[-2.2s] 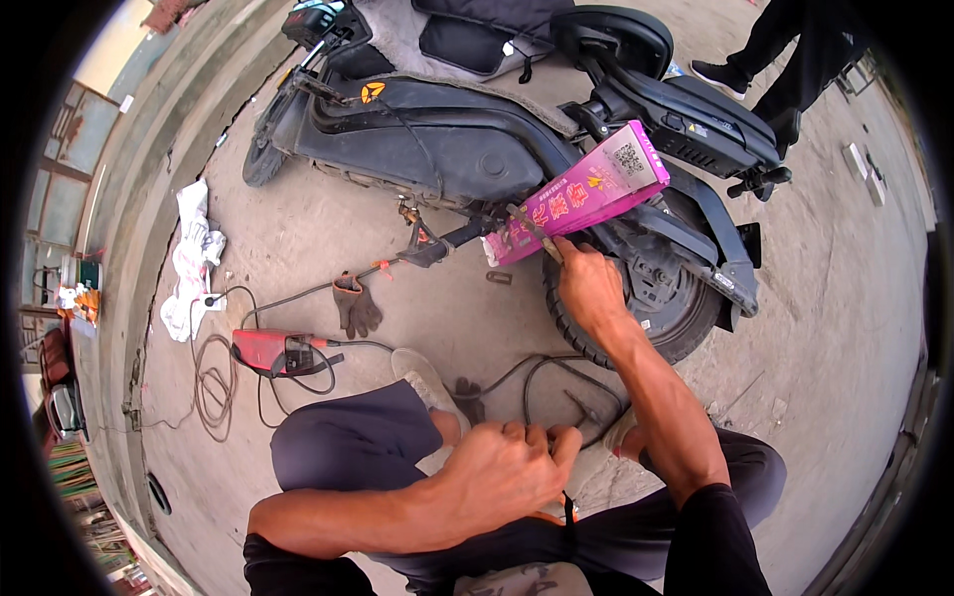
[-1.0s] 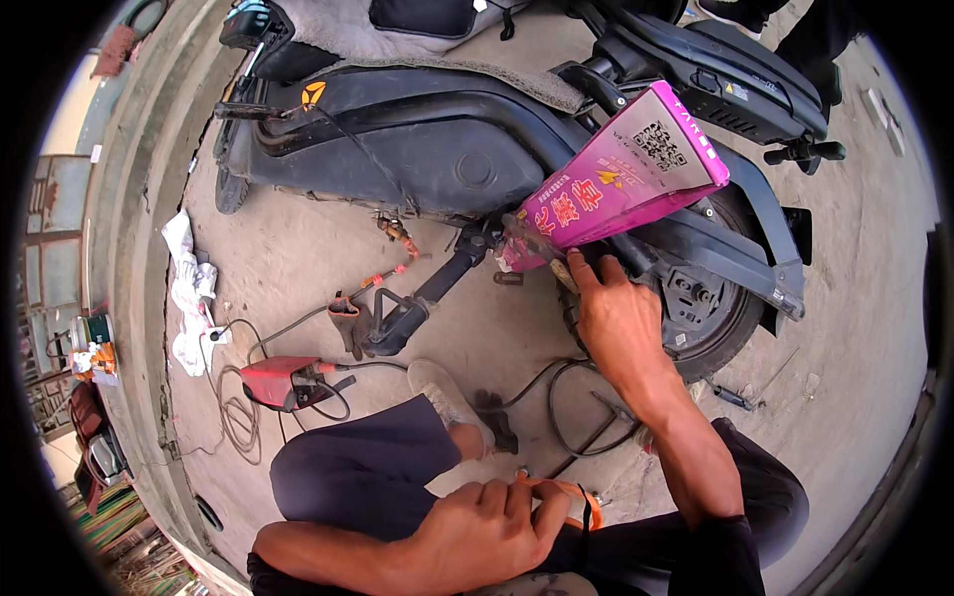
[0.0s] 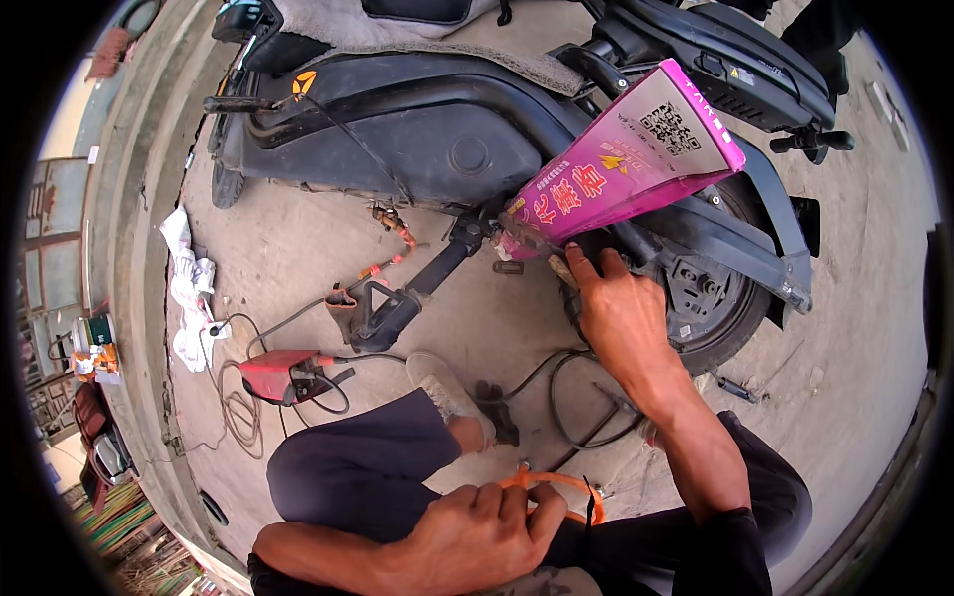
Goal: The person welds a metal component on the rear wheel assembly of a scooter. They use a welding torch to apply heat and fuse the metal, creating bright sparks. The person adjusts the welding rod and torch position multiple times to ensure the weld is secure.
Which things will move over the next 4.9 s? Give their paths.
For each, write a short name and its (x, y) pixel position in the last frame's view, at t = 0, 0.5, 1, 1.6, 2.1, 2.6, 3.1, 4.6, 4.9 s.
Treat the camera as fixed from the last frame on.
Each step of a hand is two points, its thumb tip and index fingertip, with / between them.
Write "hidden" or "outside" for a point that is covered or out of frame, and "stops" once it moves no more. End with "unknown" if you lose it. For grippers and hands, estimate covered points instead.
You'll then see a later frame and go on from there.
metal pliers: (547, 255) (545, 259) (530, 324) (530, 347) (499, 331) stops
black welding electrode holder with rod: (735, 389) (735, 389) (735, 389) (735, 389) (735, 389) (735, 389) (729, 392) hidden outside
left hand: (532, 513)/(524, 506) (531, 516)/(528, 502) (521, 511)/(520, 498) (515, 520)/(512, 505) (519, 533)/(502, 535) (508, 509)/(495, 514) (497, 513)/(486, 521) outside outside
right hand: (596, 297)/(579, 251) (595, 302)/(577, 257) (544, 343)/(538, 345) (535, 380)/(542, 367) (670, 423)/(684, 420) (738, 386)/(717, 401) (725, 367)/(717, 372) (757, 581)/(801, 501) (766, 505)/(790, 423)

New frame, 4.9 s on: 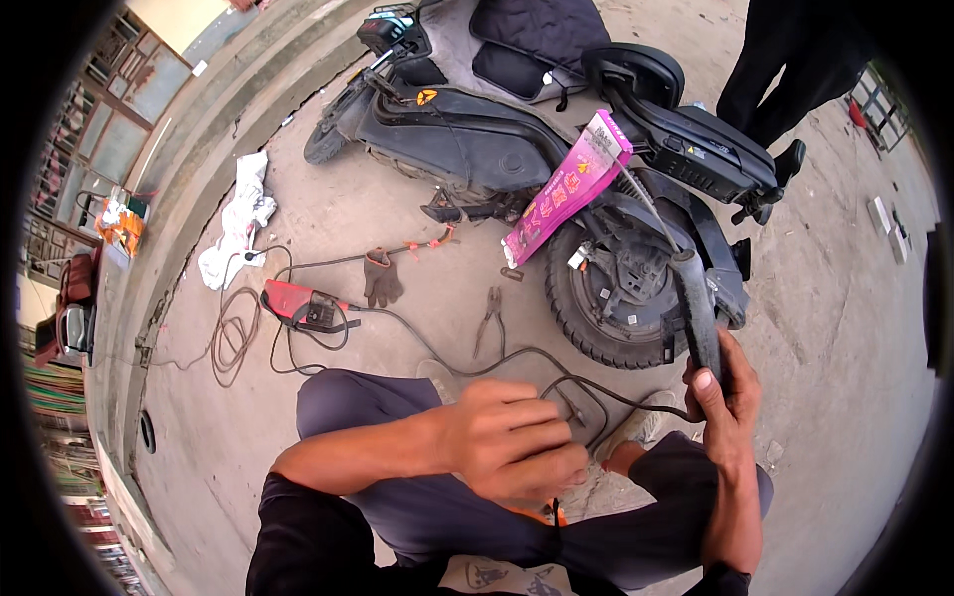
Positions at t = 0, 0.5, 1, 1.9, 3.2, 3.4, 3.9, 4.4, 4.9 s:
black welding electrode holder with rod: (696, 313) (664, 239) (652, 215) (656, 185) (658, 198) stops
left hand: (578, 462)/(578, 447) (571, 420)/(560, 405) (618, 426)/(621, 401) (583, 408)/(591, 400) (577, 407)/(588, 397) (581, 408)/(585, 394) (586, 406)/(595, 395) (583, 400)/(595, 395) (585, 392)/(602, 389)
right hand: (692, 377)/(705, 325) (685, 329)/(686, 303) (670, 291)/(670, 267) (688, 293)/(684, 271) (677, 277)/(671, 266) (674, 276)/(667, 264) (674, 276)/(667, 266) (675, 273)/(668, 261) (677, 268)/(671, 255)

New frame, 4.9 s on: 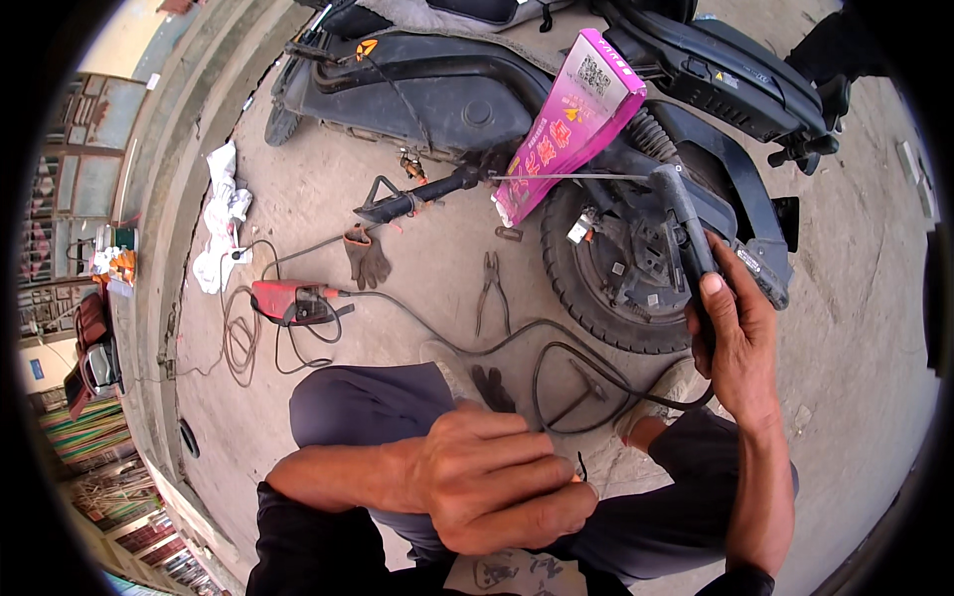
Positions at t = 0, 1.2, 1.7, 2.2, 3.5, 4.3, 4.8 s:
left hand: (563, 485)/(584, 487) (430, 547)/(338, 461) (508, 553)/(480, 544) (555, 514)/(561, 505) (546, 503)/(567, 502) unknown
right hand: (711, 271)/(701, 238) (725, 271)/(716, 229) (724, 277)/(716, 236) (710, 278)/(702, 241) (709, 283)/(700, 243) (711, 306)/(700, 250) (702, 302)/(693, 240)

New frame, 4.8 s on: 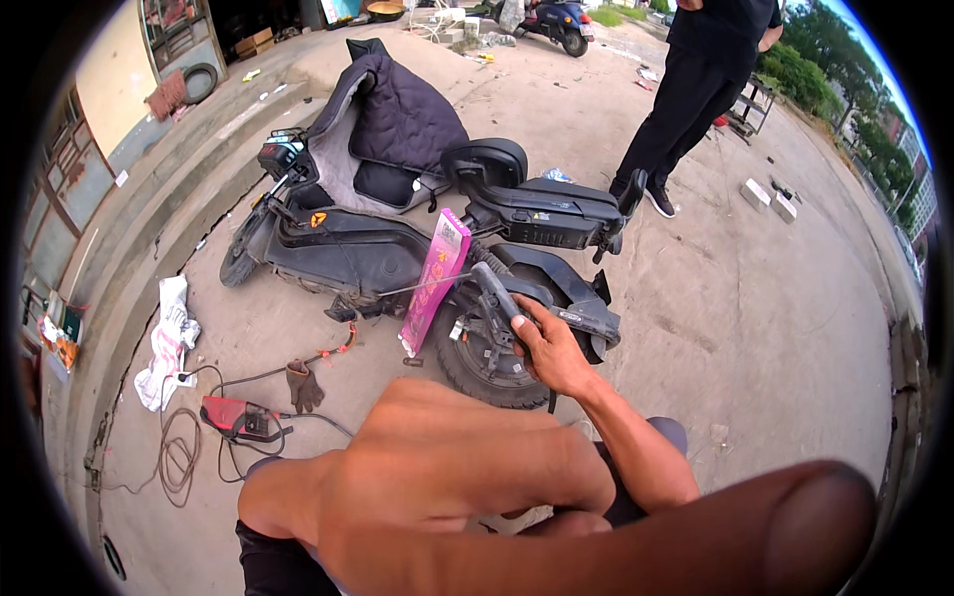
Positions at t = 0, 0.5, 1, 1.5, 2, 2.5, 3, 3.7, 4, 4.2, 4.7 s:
black welding electrode holder with rod: (499, 295) (497, 293) (492, 304) (496, 304) (497, 301) (503, 320) (504, 309) (576, 297) (575, 294) (597, 293) (527, 298)
left hand: (588, 555)/(635, 510) (447, 408)/(418, 315) (429, 395)/(406, 317) (539, 494)/(599, 391) (625, 520)/(722, 454) (463, 456)/(493, 406) (312, 419)/(310, 387) (272, 564)/(265, 555) outside/(295, 593) outside (456, 555)/(456, 538)
right hand: (514, 321)/(509, 302) (514, 319)/(508, 301) (508, 326)/(503, 304) (511, 324)/(505, 301) (515, 325)/(510, 303) (517, 360)/(524, 327) (530, 351)/(525, 303) (576, 340)/(560, 303) (575, 335)/(572, 293) (594, 336)/(604, 281) (543, 342)/(546, 292)

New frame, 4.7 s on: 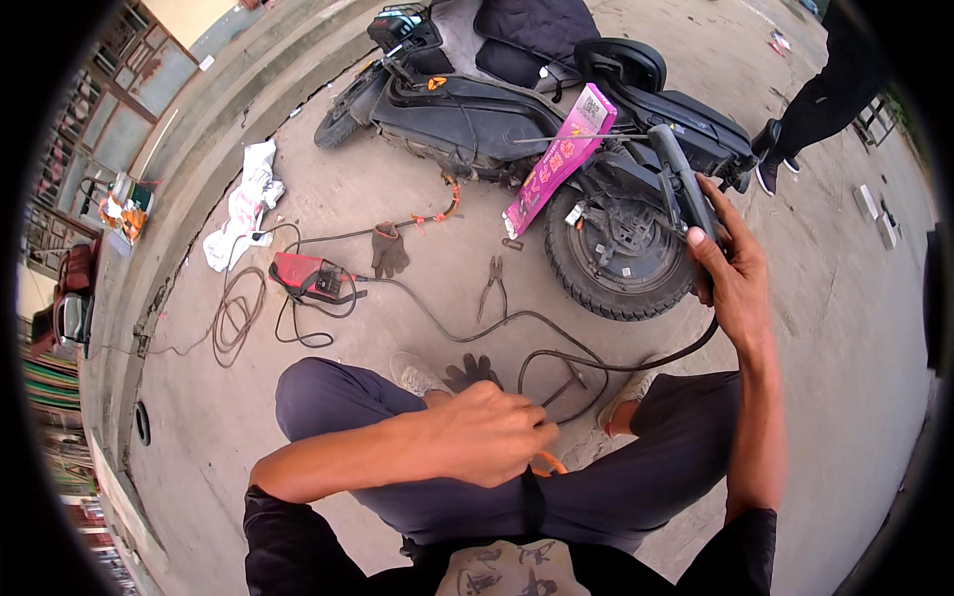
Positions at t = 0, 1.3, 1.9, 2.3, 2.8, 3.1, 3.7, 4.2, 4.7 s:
black welding electrode holder with rod: (683, 182) (637, 194) (641, 190) (637, 189) stops
left hand: (521, 455)/(528, 435) (530, 446)/(535, 435) (531, 444)/(535, 433) stops
right hand: (693, 231)/(701, 184) (643, 220)/(647, 199) (643, 222)/(649, 201) (643, 218)/(651, 191) (640, 218)/(648, 191) (644, 222)/(650, 200) stops

